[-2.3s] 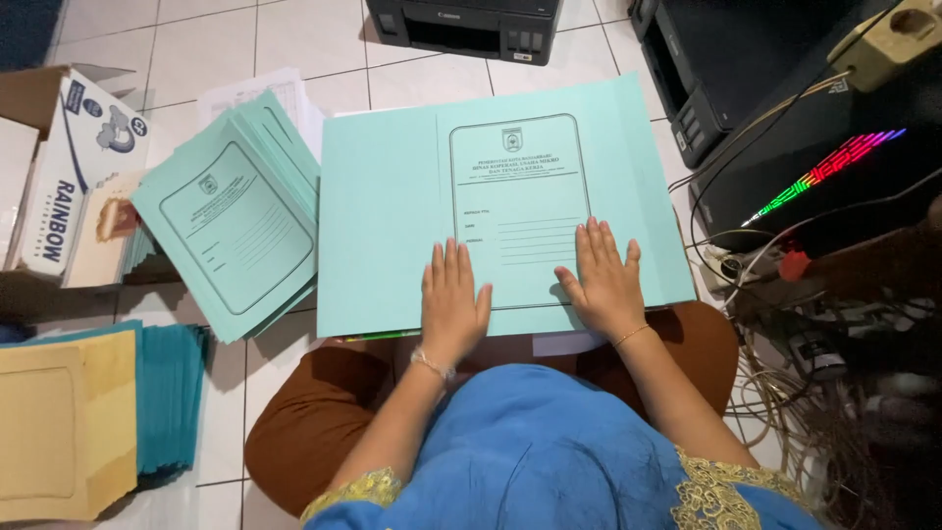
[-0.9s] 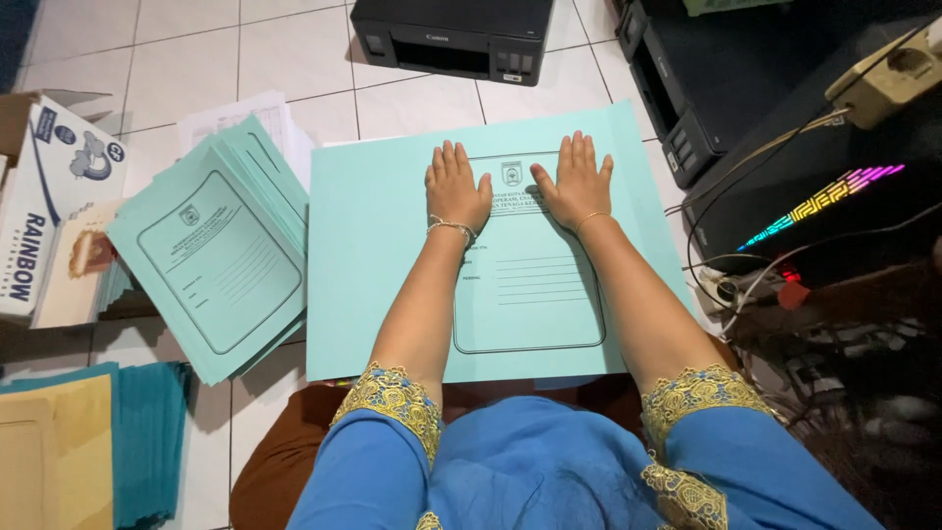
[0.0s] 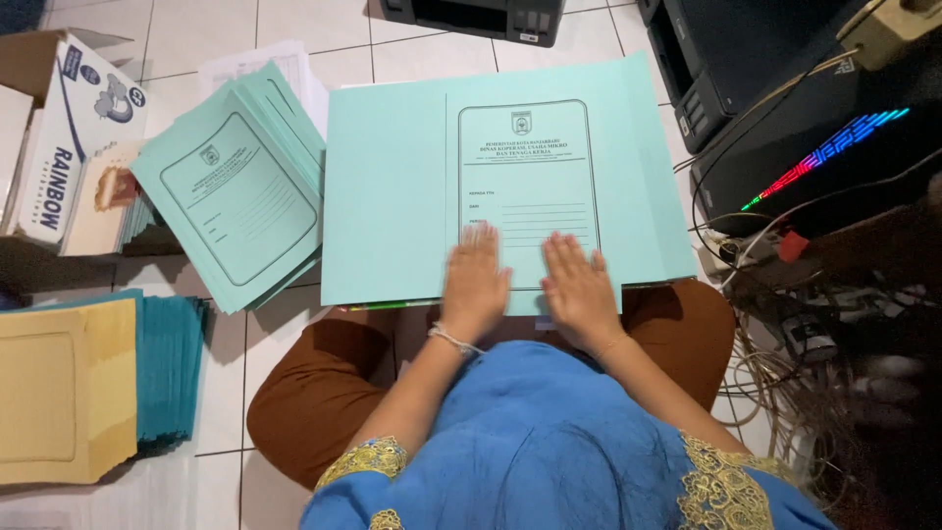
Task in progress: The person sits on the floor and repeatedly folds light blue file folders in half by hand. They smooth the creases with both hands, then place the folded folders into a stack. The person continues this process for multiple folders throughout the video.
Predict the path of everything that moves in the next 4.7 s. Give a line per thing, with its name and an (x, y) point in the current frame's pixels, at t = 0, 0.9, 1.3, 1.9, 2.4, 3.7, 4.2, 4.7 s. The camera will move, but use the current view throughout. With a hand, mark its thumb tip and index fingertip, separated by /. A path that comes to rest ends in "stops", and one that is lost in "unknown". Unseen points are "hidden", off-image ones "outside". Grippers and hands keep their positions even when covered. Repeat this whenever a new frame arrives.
light blue printed folder: (528, 194) (343, 196) (223, 204) (238, 200) stops
light blue printed folder: (386, 191) (386, 191) (386, 191) (386, 191) (386, 191) (386, 191) (485, 186) (484, 190)
left hand: (508, 273)/(494, 231) (307, 315)/(308, 321) (228, 298)/(227, 306) (523, 244)/(487, 199) (535, 257)/(488, 204) (526, 196)/(486, 162) (521, 254)/(473, 214) (523, 255)/(475, 214)
right hand: (542, 279)/(546, 244) (454, 246)/(448, 239) (316, 211)/(317, 210) (610, 241)/(616, 218) (575, 131)/(614, 105) (585, 228)/(619, 193) (590, 250)/(652, 202) (567, 185)/(598, 154)

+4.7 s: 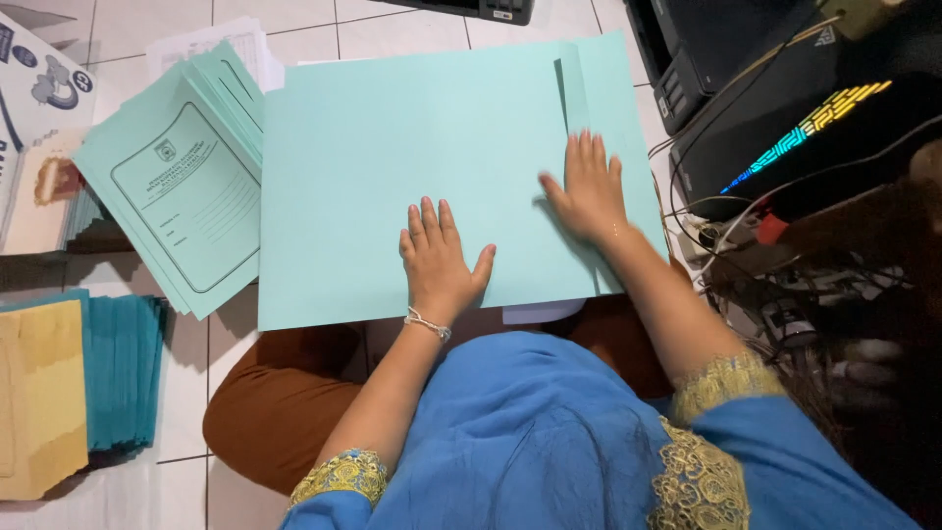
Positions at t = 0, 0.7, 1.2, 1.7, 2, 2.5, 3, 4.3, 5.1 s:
light blue printed folder: (453, 180) (454, 177) (458, 177) (440, 181) (454, 178) (490, 171) stops
left hand: (494, 249)/(443, 205) (494, 212)/(443, 179) (491, 204)/(467, 162) (272, 308)/(239, 310) (320, 253)/(280, 227) (471, 212)/(440, 176) (494, 228)/(443, 182) (478, 267)/(457, 223) (490, 267)/(474, 223)
right hand: (539, 173)/(572, 139) (554, 237)/(589, 194) (556, 233)/(587, 192) (557, 223)/(571, 194) (553, 215)/(559, 195) (643, 175)/(609, 147) (490, 171)/(523, 133) (522, 215)/(538, 179) (526, 261)/(534, 221)

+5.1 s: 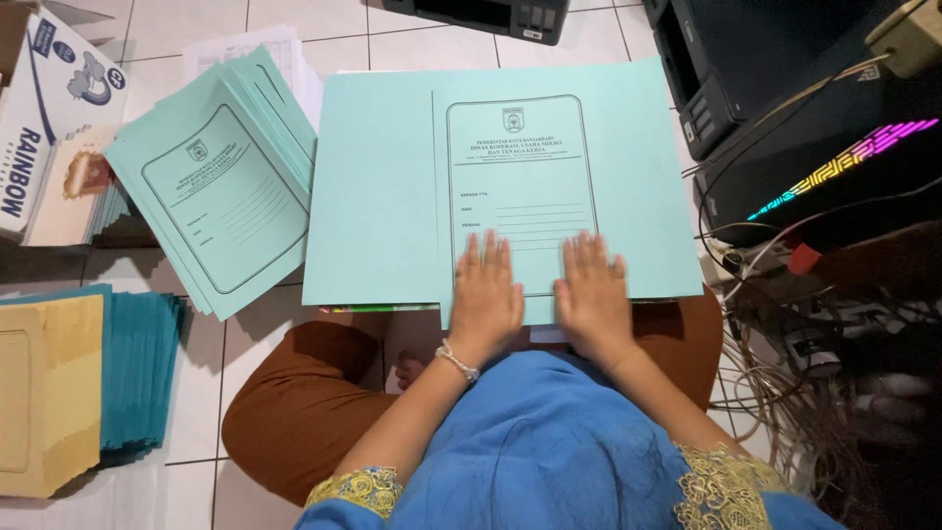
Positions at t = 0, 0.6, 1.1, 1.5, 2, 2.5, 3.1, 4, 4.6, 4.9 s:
left hand: (520, 286)/(506, 241) (489, 275)/(466, 234) (486, 121)/(457, 94) (484, 120)/(457, 94) (517, 289)/(492, 244) (497, 284)/(474, 242) (500, 280)/(469, 239) (501, 281)/(478, 238) (436, 310)/(425, 316) (441, 319)/(437, 325)
right hand: (557, 282)/(565, 242) (551, 130)/(567, 102) (550, 116)/(566, 91) (563, 266)/(577, 227) (567, 279)/(579, 242) (559, 218)/(575, 188) (576, 226)/(586, 189) (558, 250)/(570, 213) (644, 295)/(656, 282) (612, 309)/(621, 281)

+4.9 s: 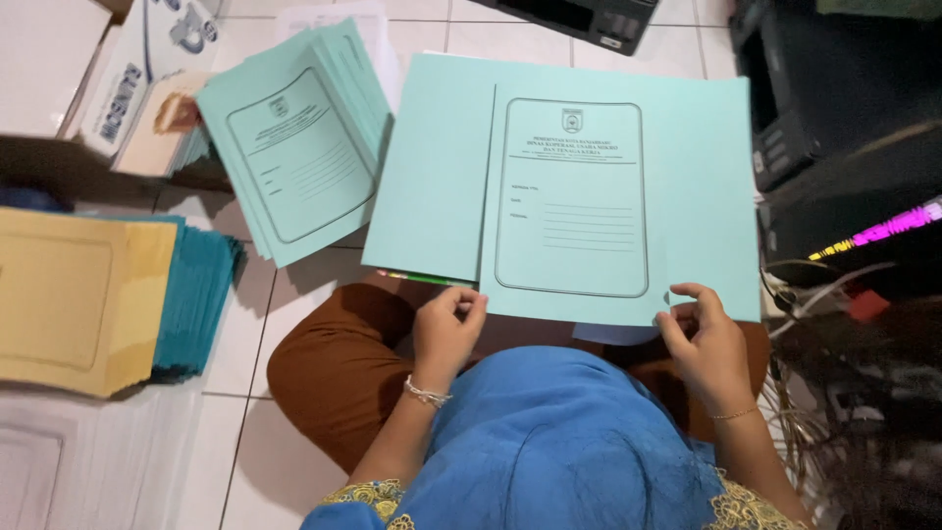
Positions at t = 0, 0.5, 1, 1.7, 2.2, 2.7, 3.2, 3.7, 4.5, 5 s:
light blue printed folder: (574, 199) (289, 154) stops
light blue printed folder: (436, 168) (436, 168) (436, 168) (436, 168) (436, 168) (436, 168) (559, 178) stops
left hand: (489, 299)/(483, 304) (257, 260)/(257, 263) (349, 216)/(309, 202) (580, 262)/(544, 204) (579, 263)/(543, 206) (600, 130)/(565, 93) (594, 279)/(562, 223) (591, 326)/(552, 239) stops
right hand: (660, 318)/(673, 292) (364, 197)/(373, 180) (457, 261)/(452, 231) (650, 236)/(694, 211) (658, 141)/(701, 118) (657, 282)/(703, 251) (652, 288)/(698, 257) (674, 281)/(736, 250) (660, 107)/(694, 87) (644, 245)/(683, 219)

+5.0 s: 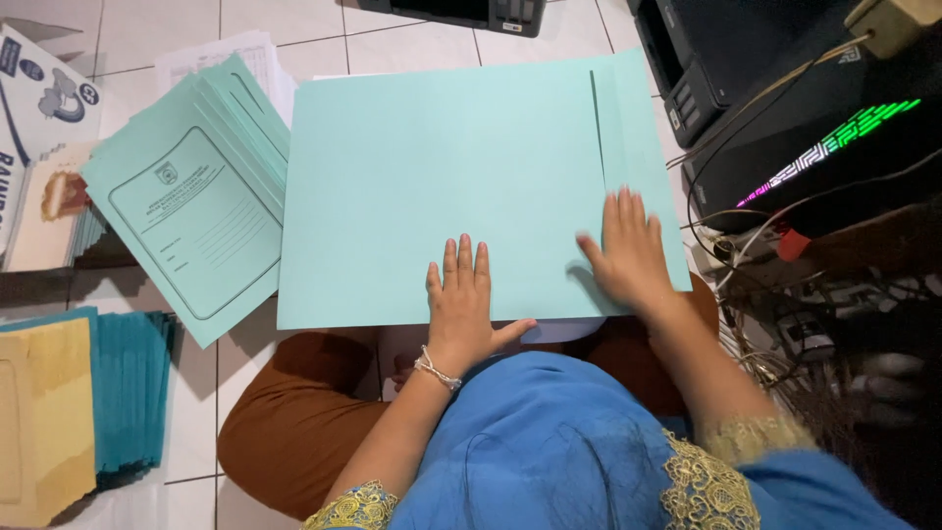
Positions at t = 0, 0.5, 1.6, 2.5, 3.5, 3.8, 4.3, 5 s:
light blue printed folder: (474, 191) (472, 195) (504, 192) stops
left hand: (538, 328)/(482, 247) (310, 295)/(269, 305) (497, 216)/(458, 170) (507, 233)/(451, 197) (514, 277)/(506, 231) (487, 277)/(467, 235) (488, 277)/(466, 233) (470, 117)/(444, 90)
right hand: (577, 234)/(610, 198) (559, 104)/(592, 87) (623, 73)/(581, 76) (541, 229)/(560, 188) (516, 272)/(512, 232) (557, 259)/(571, 221) (530, 106)/(545, 73) (559, 245)/(569, 208)

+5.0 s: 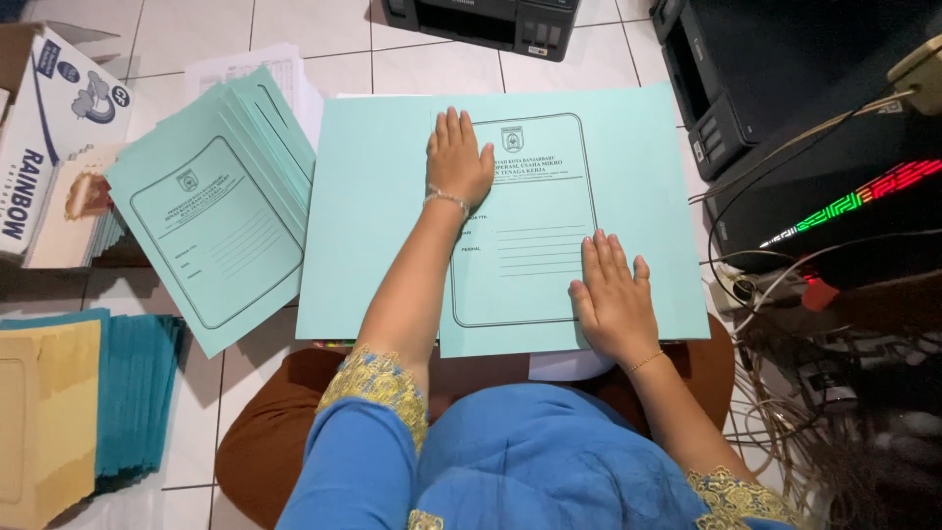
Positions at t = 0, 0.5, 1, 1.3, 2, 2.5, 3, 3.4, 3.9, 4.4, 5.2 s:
left hand: (489, 145)/(464, 116) (525, 314)/(520, 266) (496, 309)/(477, 264) (497, 308)/(476, 262) (487, 157)/(463, 127) (508, 314)/(501, 267) (499, 310)/(481, 264) (502, 306)/(480, 260) (495, 166)/(475, 134) (553, 350)/(520, 274) (440, 334)/(420, 324)
right hand: (572, 281)/(584, 243) (529, 297)/(532, 260) (547, 157)/(570, 128) (553, 159)/(570, 126) (574, 290)/(592, 252) (547, 308)/(554, 268) (564, 129)/(579, 100) (575, 285)/(585, 246) (576, 293)/(584, 253) (519, 326)/(536, 273) (654, 333)/(656, 317)

